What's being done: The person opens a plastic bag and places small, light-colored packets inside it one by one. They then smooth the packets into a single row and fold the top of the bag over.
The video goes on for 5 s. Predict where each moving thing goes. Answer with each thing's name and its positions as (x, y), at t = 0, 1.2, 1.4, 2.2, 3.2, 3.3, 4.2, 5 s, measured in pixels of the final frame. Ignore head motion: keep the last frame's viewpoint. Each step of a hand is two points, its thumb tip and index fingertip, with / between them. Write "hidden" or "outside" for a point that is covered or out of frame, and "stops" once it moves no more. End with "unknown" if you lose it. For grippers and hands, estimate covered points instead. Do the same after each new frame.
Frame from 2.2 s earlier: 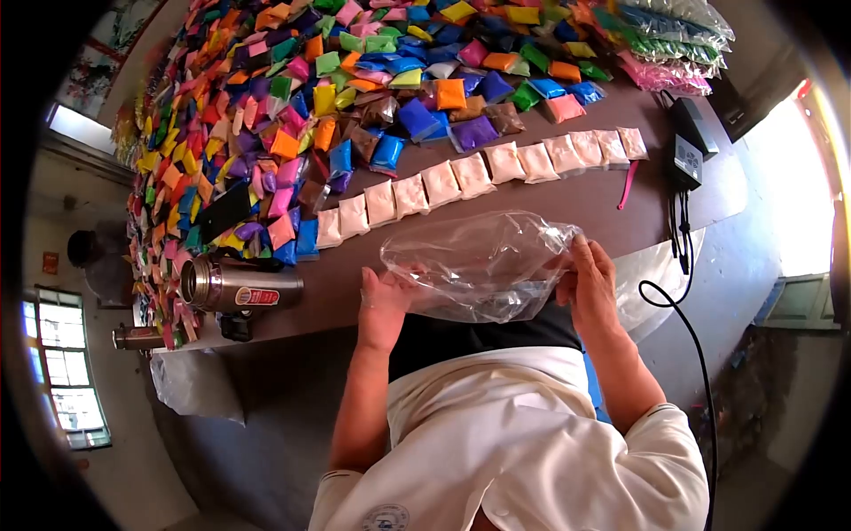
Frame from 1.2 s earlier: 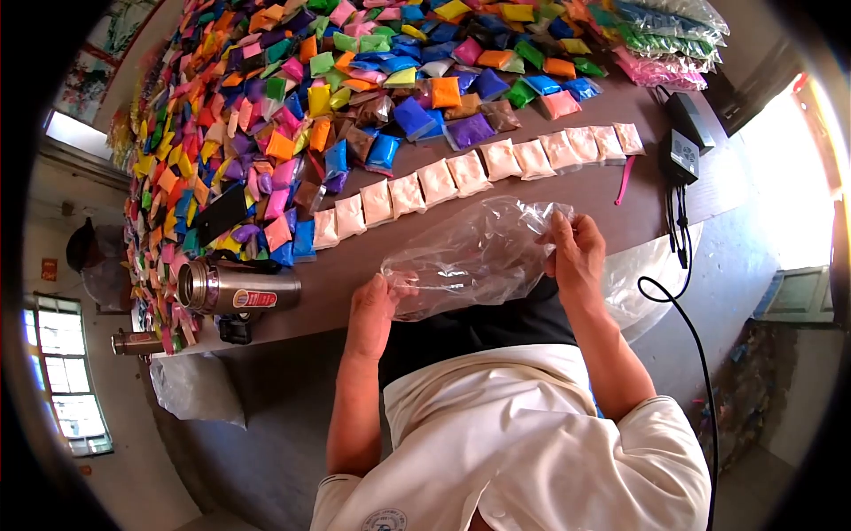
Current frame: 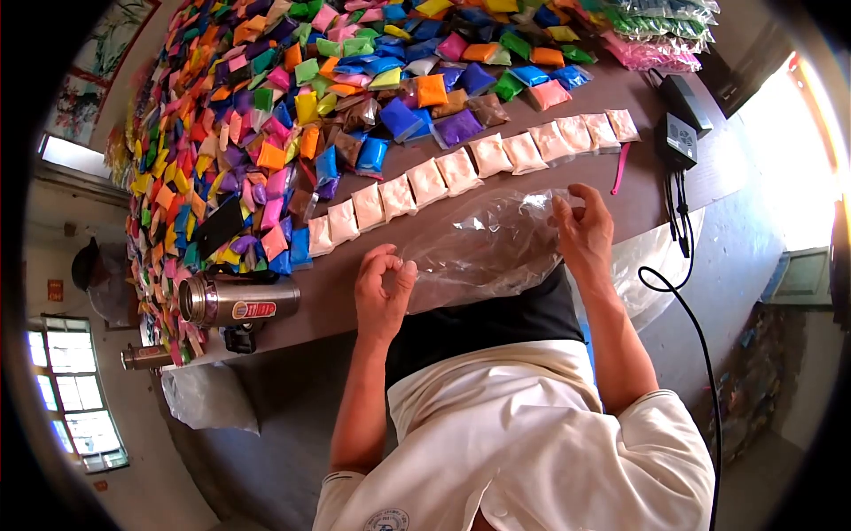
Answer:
clear plastic bag: (481, 246) (491, 241) (493, 241) (490, 240) (487, 243) (489, 242) (504, 242) (508, 258)
left hand: (413, 264)/(401, 270) (426, 268)/(413, 278) (426, 266)/(413, 277) (424, 267)/(411, 276) (427, 268)/(413, 280) (426, 267)/(414, 279) (431, 276)/(417, 283) (439, 273)/(429, 282)
right hand: (558, 199)/(569, 190) (492, 248)/(488, 235) (490, 244)/(493, 236) (490, 242)/(491, 236) (520, 220)/(510, 222) (537, 215)/(523, 220) (499, 274)/(502, 243) (501, 306)/(507, 301)

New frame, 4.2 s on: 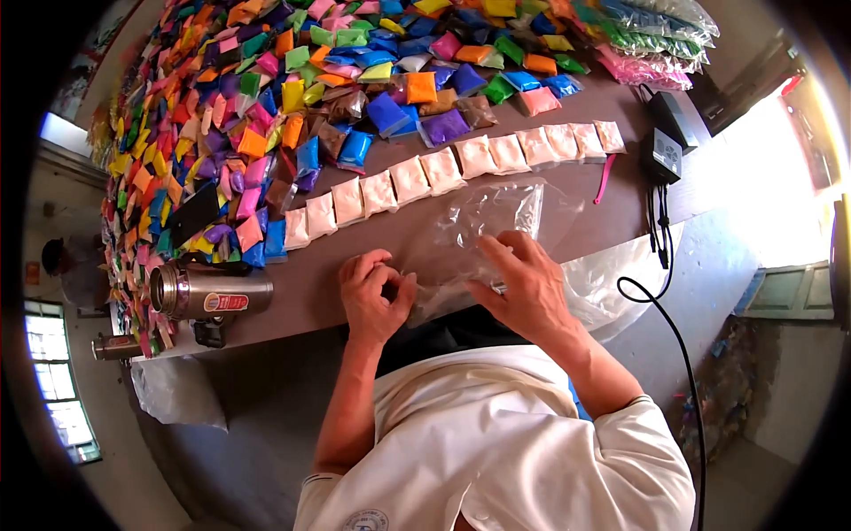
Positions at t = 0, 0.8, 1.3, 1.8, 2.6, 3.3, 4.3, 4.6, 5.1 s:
clear plastic bag: (487, 244) (488, 261) (495, 251) (515, 249) (503, 251) (498, 251) (536, 260) (556, 265) (545, 278)
left hand: (409, 276)/(394, 282) (418, 273)/(407, 281) (440, 268)/(431, 274) (457, 276)/(462, 284) (458, 280)/(464, 278) (455, 280)/(456, 282) (491, 311)/(496, 301) (509, 327)/(503, 321) (491, 330)/(480, 332)
right hand: (481, 276)/(486, 246) (479, 309)/(486, 304) (484, 319)/(489, 312) (494, 286)/(503, 273) (481, 272)/(496, 272) (488, 260)/(502, 258) (487, 282)/(501, 275) (542, 287)/(540, 280) (543, 305)/(539, 294)

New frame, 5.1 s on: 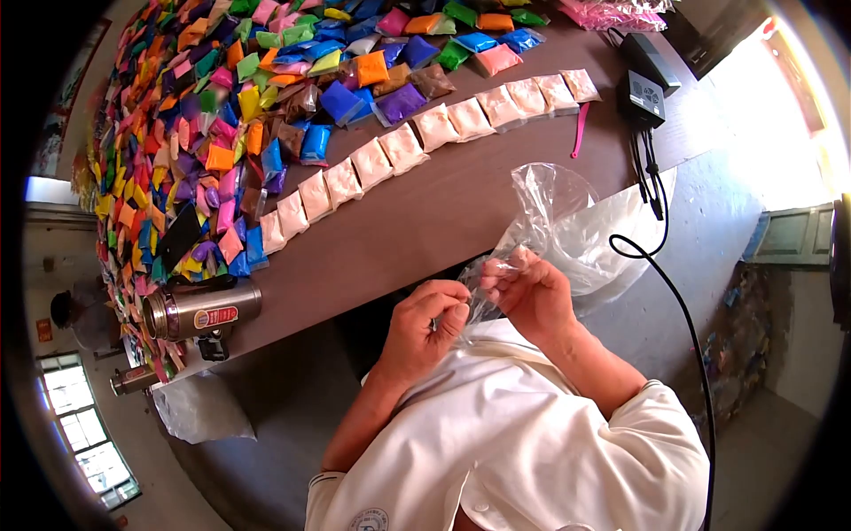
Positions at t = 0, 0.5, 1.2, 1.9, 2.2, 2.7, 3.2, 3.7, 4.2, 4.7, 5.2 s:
clear plastic bag: (521, 246) (514, 244) (509, 246) (506, 245) (505, 244) (506, 246) (511, 239) (439, 237) (432, 253) (421, 237) (395, 237)
left hand: (467, 308)/(459, 312) (474, 300)/(458, 298) (465, 284)/(463, 289) (472, 287)/(462, 291) (466, 285)/(460, 286) (388, 329)/(390, 323) (352, 376)/(354, 372) (348, 357)/(346, 355) (352, 318)/(356, 321) (332, 269)/(333, 269) (325, 255)/(331, 252)
right hand: (525, 275)/(518, 263) (519, 270)/(507, 263) (518, 275)/(508, 263) (518, 265)/(503, 265) (516, 273)/(503, 265) (519, 271)/(510, 264) (513, 264)/(491, 262) (457, 306)/(448, 291) (438, 307)/(437, 294) (445, 288)/(437, 282) (415, 299)/(404, 277)

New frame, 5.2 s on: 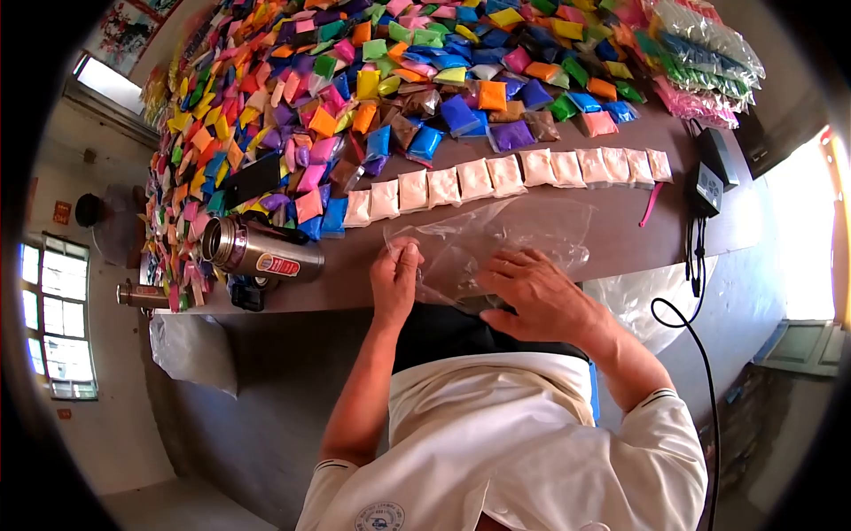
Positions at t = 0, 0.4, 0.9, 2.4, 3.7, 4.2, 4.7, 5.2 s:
clear plastic bag: (487, 250) (491, 256) (491, 260) (489, 266) (466, 280) (468, 268) (480, 259) (489, 265)
left hand: (413, 245)/(416, 245) (400, 248)/(413, 253) (403, 250)/(416, 256) (403, 267)/(413, 283) (374, 271)/(391, 280) (380, 253)/(391, 277) (398, 272)/(403, 265) (399, 267)/(410, 267)
right hand: (493, 307)/(488, 286) (454, 305)/(462, 298) (544, 263)/(549, 256) (439, 339)/(424, 321) (507, 320)/(522, 282) (418, 337)/(403, 303) (409, 304)/(401, 292) (467, 319)/(470, 289)

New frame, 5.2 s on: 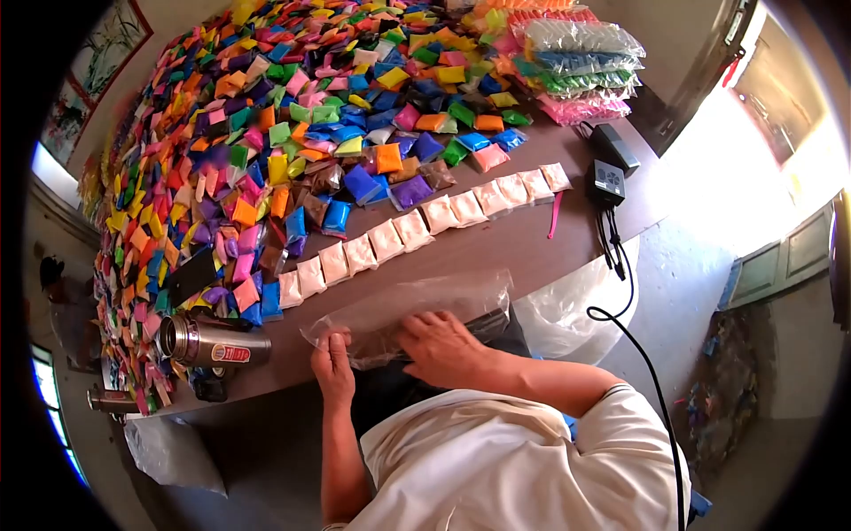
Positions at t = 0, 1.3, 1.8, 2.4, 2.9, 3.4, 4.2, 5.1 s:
small pale peach packet: (556, 177) (556, 177) (556, 177) (552, 176) (562, 171) (536, 175) (555, 168) (380, 327)
small pale peach packet: (536, 185) (536, 185) (536, 185) (536, 185) (536, 185) (529, 184) (545, 180) (373, 338)
right hand: (409, 366)/(404, 340) (539, 240)/(540, 232) (564, 190)/(570, 171) (560, 185)/(559, 170) (569, 179)/(568, 166) (539, 203)/(538, 172) (567, 178)/(548, 173) (402, 339)/(396, 311)

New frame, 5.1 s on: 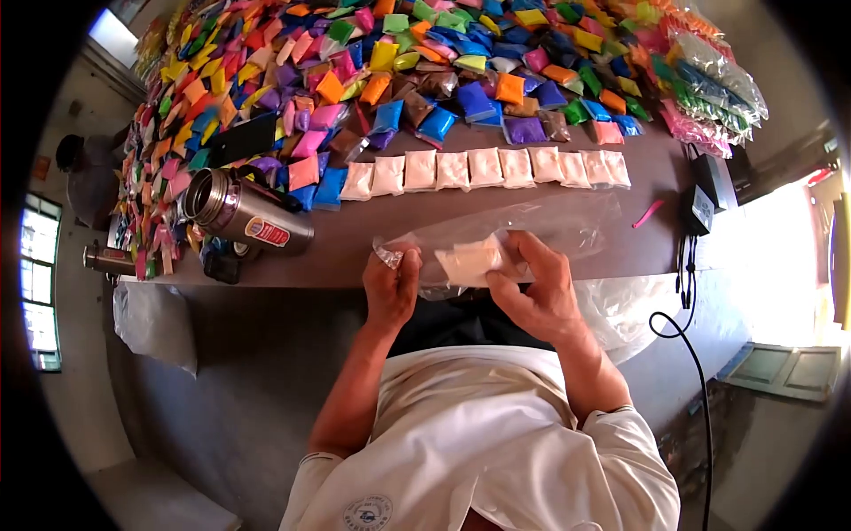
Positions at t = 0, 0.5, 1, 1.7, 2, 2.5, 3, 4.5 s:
clear plastic bag: (495, 246) (494, 247) (494, 234) (502, 243) (504, 246) (504, 245) (517, 239) (508, 245)
small pale peach packet: (479, 256) (476, 271) (445, 253) (439, 270) (437, 269) (434, 276) stops
small pale peach packet: (461, 265) (462, 276) (434, 262) (431, 273) stops
left hand: (412, 253)/(415, 260) (409, 247)/(415, 253) (411, 237)/(424, 248) (410, 245)/(425, 253) (409, 253)/(426, 253) (422, 253)/(427, 253) (431, 259)/(427, 254) (428, 261)/(425, 249)
right hand: (495, 278)/(499, 245) (488, 281)/(491, 259) (439, 259)/(459, 252) (435, 282)/(455, 262) (436, 296)/(444, 268) (442, 289)/(446, 272) (474, 307)/(482, 289) (620, 180)/(626, 162)

